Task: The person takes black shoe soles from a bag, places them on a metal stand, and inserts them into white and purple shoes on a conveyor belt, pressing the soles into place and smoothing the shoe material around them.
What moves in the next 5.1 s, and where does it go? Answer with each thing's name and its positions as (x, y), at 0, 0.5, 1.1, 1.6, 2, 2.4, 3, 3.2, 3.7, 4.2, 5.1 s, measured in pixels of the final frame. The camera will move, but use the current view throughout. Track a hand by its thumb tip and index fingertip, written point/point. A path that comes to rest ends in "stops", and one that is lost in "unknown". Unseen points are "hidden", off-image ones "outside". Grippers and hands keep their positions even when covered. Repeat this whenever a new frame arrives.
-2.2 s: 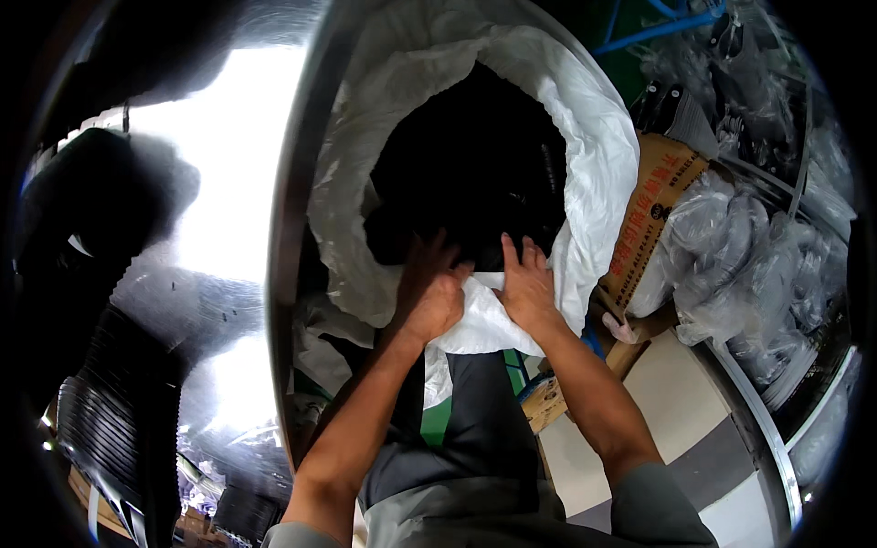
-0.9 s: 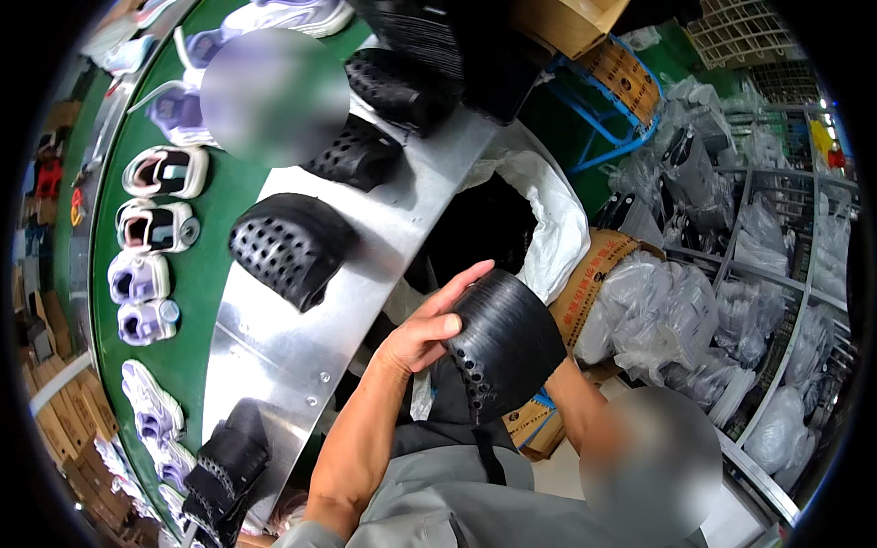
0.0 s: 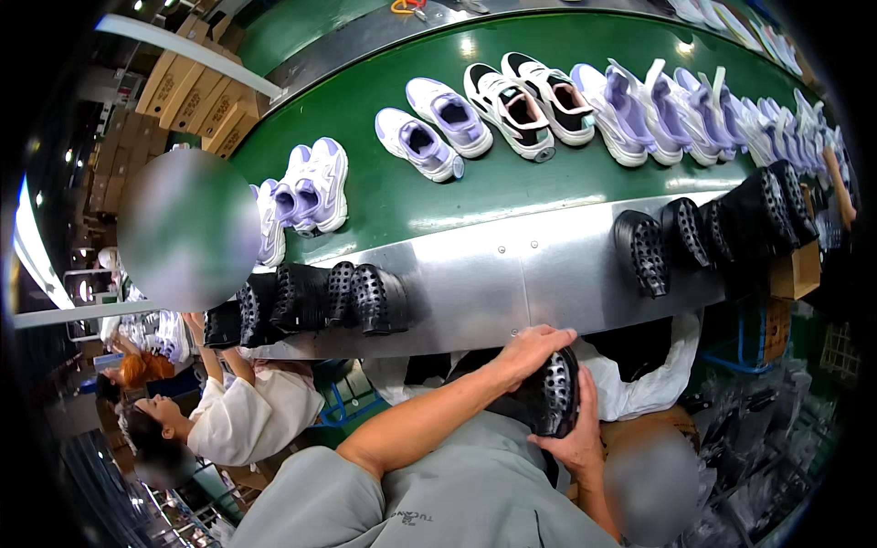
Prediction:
white woven sack: (637, 367) (637, 367) (631, 340) (637, 334) (637, 334) (637, 334) (641, 346) (645, 340) (625, 352) (622, 356) (675, 362)
thick stack of black perforated inserts: (545, 390) (606, 376) hidden hidden hidden hidden hidden hidden hidden hidden hidden
small stack of black perforated inserts: hidden hidden hidden (571, 370) (591, 385) (606, 378) hidden hidden hidden hidden hidden
stack of black perforated inserts: hidden hidden hidden hidden hidden hidden hidden hidden (606, 385) (635, 414) (648, 385)
left hand: (570, 332)/(563, 341) (609, 364)/(593, 346) (614, 346)/(632, 335) (576, 348)/(568, 340) (576, 372)/(580, 359) (600, 380)/(597, 360) (618, 322)/(625, 305) (622, 404)/(625, 393) (580, 479)/(585, 483) (606, 417)/(609, 413) (644, 376)/(642, 356)
right hand: (530, 437)/(581, 368) (604, 409)/(625, 377) (580, 430)/(597, 414) (587, 365)/(588, 379) (594, 386)/(597, 388) (607, 394)/(612, 387) (666, 397)/(684, 406) (646, 402)/(667, 404) (614, 396)/(626, 400) (640, 407)/(648, 404) (629, 412)/(656, 404)

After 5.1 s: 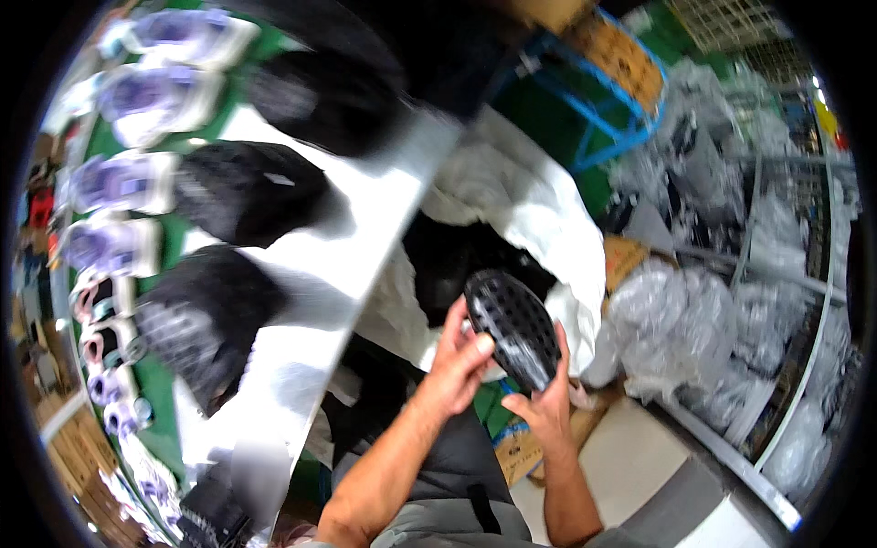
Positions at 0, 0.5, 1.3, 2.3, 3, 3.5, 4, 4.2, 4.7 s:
stack of black perforated inserts: (513, 329) (415, 150) (309, 74) hidden hidden (288, 73) (292, 45) (296, 52) (298, 14)
thin stack of black perforated inserts: hidden hidden hidden (527, 274) (543, 291) (478, 339) (253, 286) (235, 255) (194, 224)
left hand: (487, 340)/(477, 294) (159, 347)/(110, 303) (270, 73)/(258, 53) (465, 413)/(465, 391) (465, 386)/(463, 363) (431, 317)/(400, 267) (223, 348)/(213, 322) (222, 279)/(222, 258) (290, 454)/(286, 428)
right hand: (504, 405)/(555, 324) (401, 264)/(503, 111) (307, 151)/(363, 28) (527, 278)/(541, 250) (543, 276)/(546, 266) (462, 456)/(523, 363) (283, 108)/outside (301, 106)/(300, 12) (247, 399)/(225, 358)

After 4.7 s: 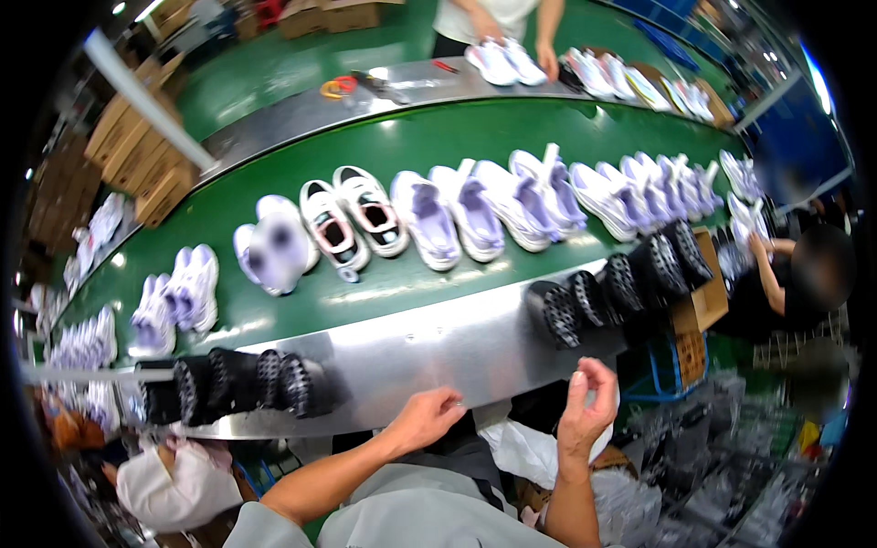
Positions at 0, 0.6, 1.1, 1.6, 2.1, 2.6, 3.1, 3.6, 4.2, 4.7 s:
white and purple sneaker: (426, 219) (426, 219) (426, 219) (426, 219) (426, 219) (426, 219) (426, 219) (411, 219) (416, 311) (424, 337)
white and purple sneaker: (469, 212) (469, 212) (469, 212) (469, 212) (469, 212) (469, 212) (469, 212) (454, 215) (457, 291) (467, 313)
white and purple sneaker: (514, 205) (514, 205) (514, 205) (514, 205) (514, 205) (514, 205) (514, 205) (511, 197) (514, 182) (514, 182)
left hand: (463, 411)/(458, 398) (339, 439)/(331, 432) (272, 417)/(260, 423) (262, 425)/(265, 431) (314, 404)/(285, 397) (311, 426)/(297, 421) (452, 295)/(447, 258) (474, 267)/(459, 241) (469, 374)/(463, 348) (462, 301)/(444, 302)
right hand: (577, 376)/(586, 363) (419, 392)/(424, 376) (381, 387)/(383, 367) (318, 378)/(320, 367) (331, 377)/(357, 360) (338, 382)/(363, 366) (504, 282)/(521, 274) (543, 204)/(551, 197) (473, 358)/(478, 335) (640, 303)/(667, 297)

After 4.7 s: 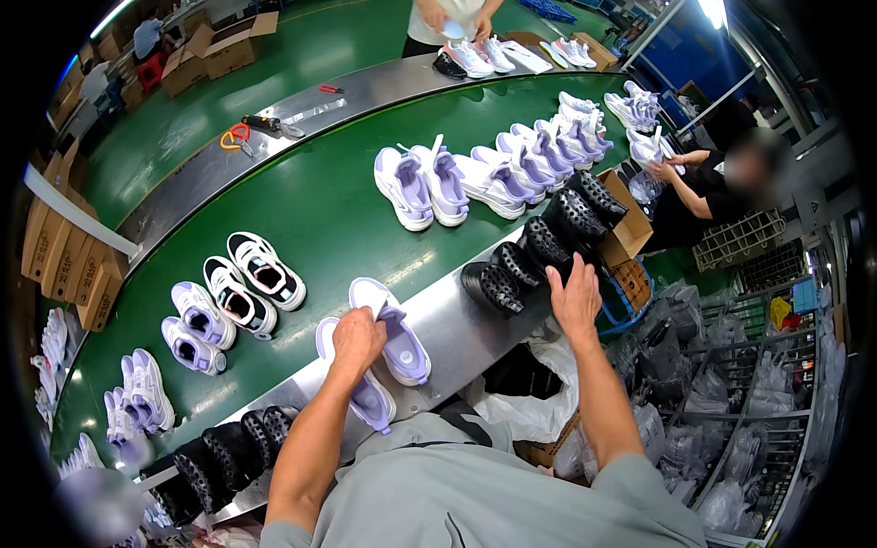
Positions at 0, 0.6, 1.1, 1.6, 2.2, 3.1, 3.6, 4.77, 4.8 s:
black perforated shoe insert: hidden (440, 360) (431, 336) (437, 325) (445, 325) hidden hidden hidden hidden
black perforated shoe insert: hidden hidden hidden hidden hidden (313, 397) (411, 380) (384, 360) (385, 360)
white and purple sneaker: (355, 374) (355, 374) (355, 374) (355, 374) (383, 340) (350, 354) (376, 328) (379, 333) (382, 331)
white and purple sneaker: (391, 332) (399, 329) (414, 323) (430, 315) (431, 315) (460, 299) stops
left hand: (382, 322)/(367, 327) (399, 317)/(382, 324) (421, 316)/(407, 316) (435, 337)/(402, 307) (398, 369)/(369, 349) (352, 439)/(315, 431) (396, 342)/(384, 335) (368, 365)/(358, 342) (367, 365)/(357, 344)
right hand: (551, 270)/(577, 255) (455, 363)/(474, 369) (441, 347)/(460, 345) (445, 332)/(456, 321) (444, 334)/(452, 322) (324, 402)/(321, 392) (420, 404)/(442, 372) (398, 344)/(379, 329) (399, 346)/(379, 335)

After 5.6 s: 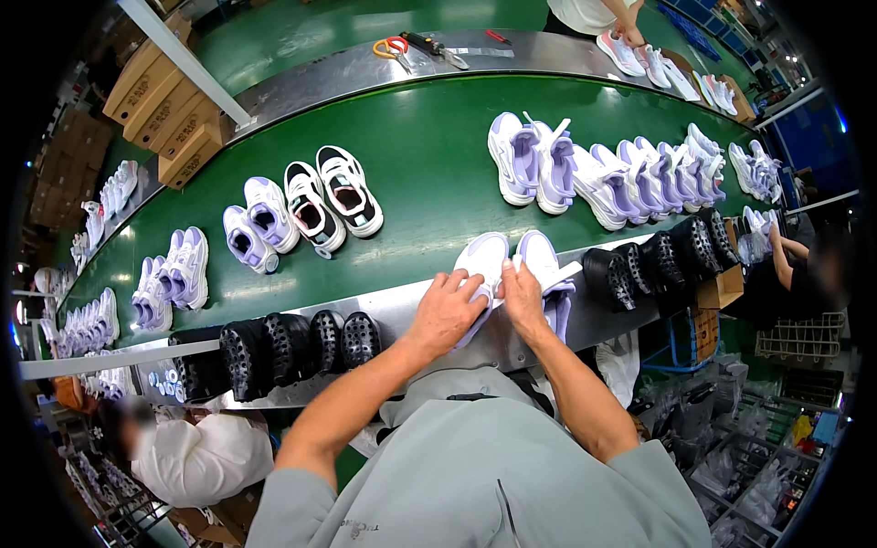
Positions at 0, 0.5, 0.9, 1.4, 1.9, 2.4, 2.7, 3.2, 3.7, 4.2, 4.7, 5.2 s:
white and purple sneaker: (476, 281) (465, 290) (481, 306) (484, 282) (476, 285) (496, 276) (479, 289) (482, 286) (490, 280) stops
left hand: (475, 312)/(482, 299) (475, 340)/(481, 328) (465, 345)/(448, 327) (435, 287)/(462, 253) (458, 284)/(490, 265) (453, 313)/(451, 279) (470, 329)/(456, 317) (468, 330)/(456, 321) (532, 319)/(534, 312) (557, 325)/(569, 307) (554, 326)/(557, 316) (536, 310)/(523, 314)
right hand: (503, 262)/(499, 278) (495, 260)/(494, 276) (493, 304)/(489, 304) (501, 294)/(506, 296) (496, 301)/(512, 300) (508, 264)/(521, 271) (491, 319)/(499, 303) (560, 308)/(573, 290) (555, 300)/(559, 277) (549, 320)/(561, 314) (541, 314)/(542, 319) (568, 277)/(563, 287)

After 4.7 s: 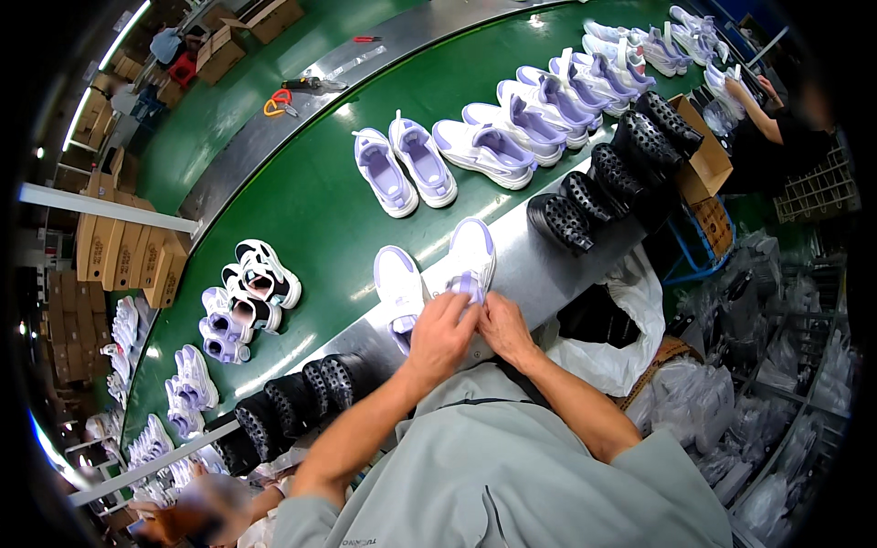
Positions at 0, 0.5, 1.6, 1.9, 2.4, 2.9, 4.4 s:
white and purple sneaker: (401, 295) (401, 295) (406, 292) (395, 304) (315, 281) (294, 261) (294, 261)
white and purple sneaker: (467, 267) (457, 265) (459, 277) (427, 277) (350, 256) (323, 233) (323, 233)
white and purple sneaker: (385, 173) (385, 173) (385, 173) (385, 173) (385, 173) (371, 172) (431, 300)
white and purple sneaker: (423, 162) (423, 162) (423, 162) (423, 162) (423, 162) (405, 161) (460, 261)
white and purple sneaker: (484, 153) (484, 153) (484, 153) (484, 153) (476, 155) (454, 132) (454, 132)
white and purple sneaker: (514, 133) (514, 133) (514, 133) (514, 133) (506, 135) (495, 127) (495, 127)
left hand: (475, 322)/(474, 311) (465, 306)/(455, 315) (431, 364)/(431, 337) (452, 343)/(449, 317) (362, 312)/(356, 300) (414, 224)/(414, 193) (452, 250)/(437, 251)
right hand: (476, 306)/(484, 309) (480, 262)/(480, 273) (486, 303)/(492, 290) (463, 288)/(459, 266) (515, 162)/(522, 152) (438, 216)/(439, 193) (536, 283)/(558, 281)

